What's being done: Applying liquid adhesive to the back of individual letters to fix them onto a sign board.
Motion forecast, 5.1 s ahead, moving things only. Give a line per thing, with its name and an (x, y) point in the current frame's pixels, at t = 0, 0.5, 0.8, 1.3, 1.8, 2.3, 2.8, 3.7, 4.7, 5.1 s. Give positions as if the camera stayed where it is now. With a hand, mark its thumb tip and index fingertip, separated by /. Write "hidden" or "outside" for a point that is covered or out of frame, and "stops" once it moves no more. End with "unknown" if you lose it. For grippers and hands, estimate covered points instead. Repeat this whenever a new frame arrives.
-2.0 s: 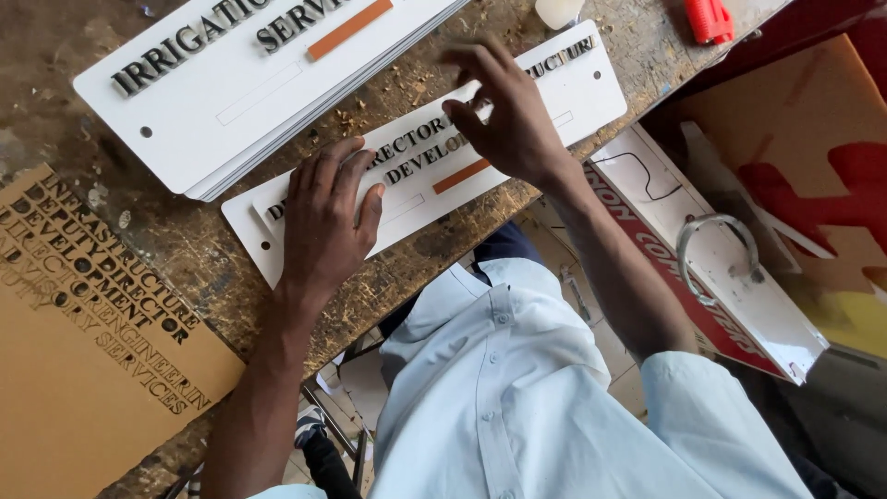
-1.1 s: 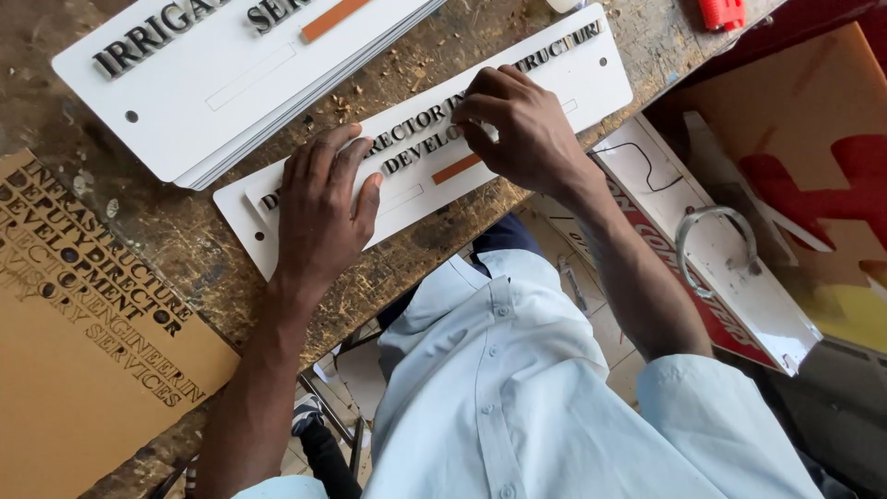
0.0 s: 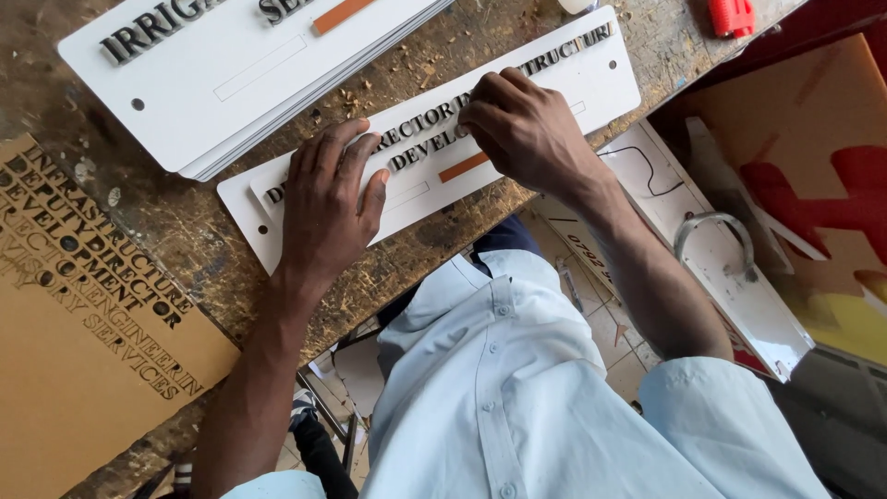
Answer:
right hand: (460, 125)/(461, 118) (473, 115)/(465, 116) (464, 131)/(466, 122) (473, 120)/(471, 119) (491, 116)/(483, 114) (461, 56)/(434, 48) (467, 131)/(464, 126) (475, 138)/(472, 136) (480, 125)/(466, 128) (465, 135)/(465, 117)

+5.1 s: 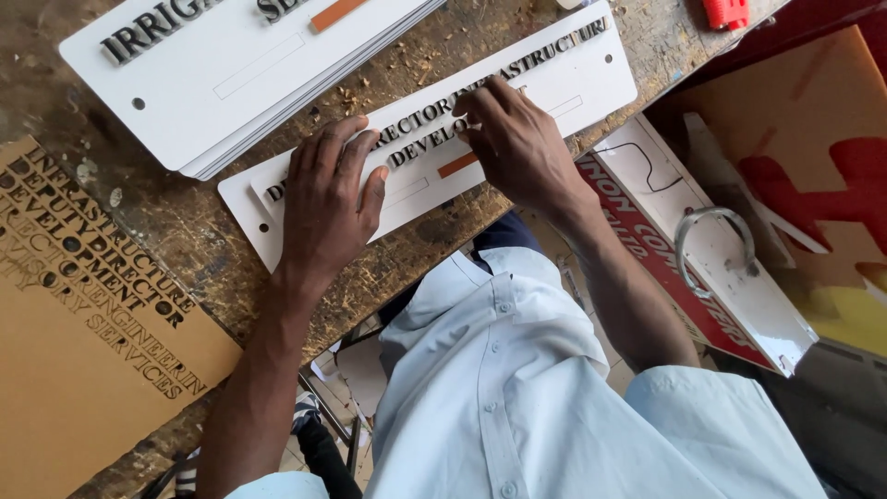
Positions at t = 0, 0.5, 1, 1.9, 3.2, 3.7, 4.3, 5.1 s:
right hand: (462, 129)/(461, 111) (476, 84)/(466, 86) (442, 47)/(431, 45) (471, 116)/(470, 114) (482, 112)/(482, 112) (473, 86)/(474, 85) (437, 39)/(445, 32) (454, 44)/(448, 49)

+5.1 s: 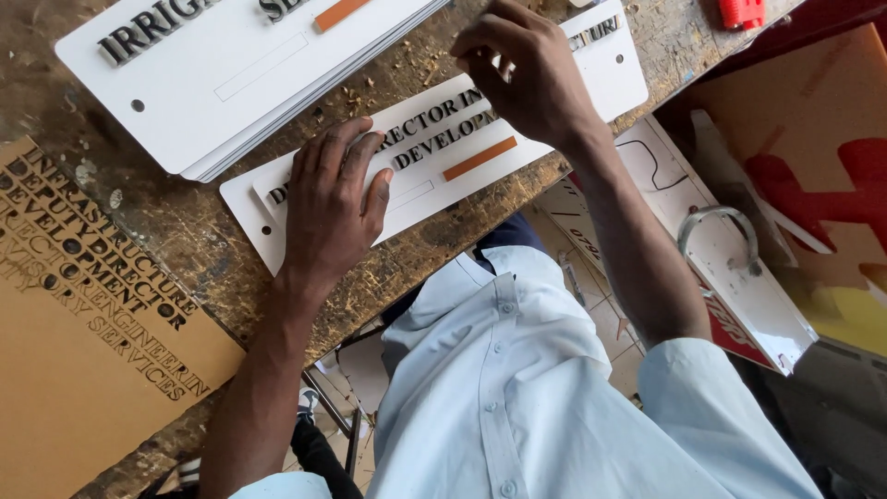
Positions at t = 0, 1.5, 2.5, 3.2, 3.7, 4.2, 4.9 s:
left hand: (386, 169)/(380, 135) (386, 169)/(378, 133) (385, 169)/(378, 134) (385, 169)/(378, 135) (386, 170)/(379, 133) (428, 174)/(424, 136) (483, 201)/(462, 86)
right hand: (462, 46)/(456, 51) (489, 123)/(484, 125) (505, 117)/(498, 119) (458, 38)/(458, 42) (469, 39)/(461, 37) (556, 95)/(555, 98) (549, 109)/(549, 108)

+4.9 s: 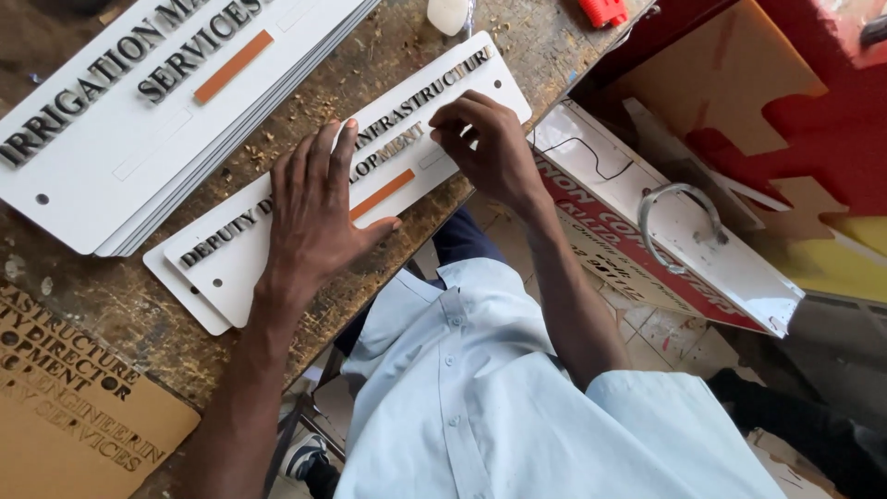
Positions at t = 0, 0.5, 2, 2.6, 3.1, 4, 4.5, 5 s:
left hand: (401, 224)/(348, 125) (401, 217)/(352, 131) stops
right hand: (435, 130)/(433, 129) (422, 127)/(420, 124) (421, 135)/(416, 126) (435, 127)/(424, 122) (354, 76)/(346, 86) (433, 116)/(416, 116) (433, 120)/(418, 118) (424, 106)/(421, 106)

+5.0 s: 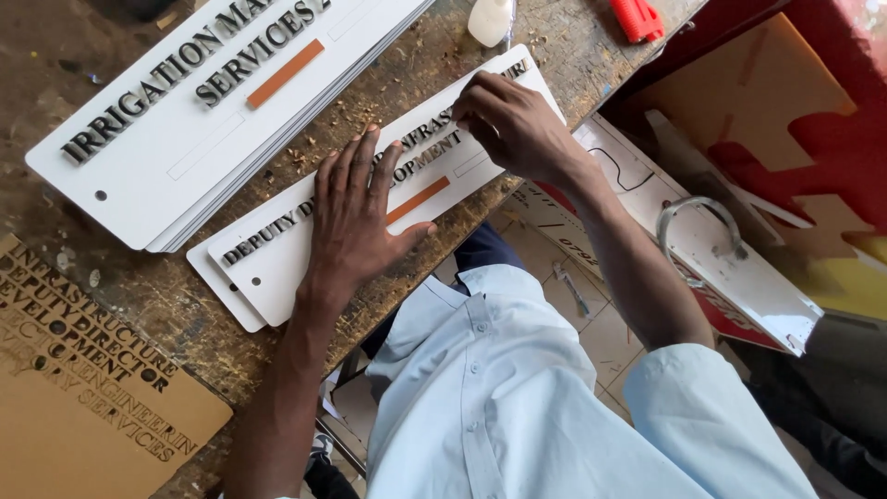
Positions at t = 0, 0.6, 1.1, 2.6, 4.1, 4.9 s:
right hand: (462, 117)/(458, 116) (470, 131)/(465, 130) (414, 92)/(415, 90) (456, 137)/(452, 140) (479, 111)/(476, 124) (451, 144)/(449, 138)

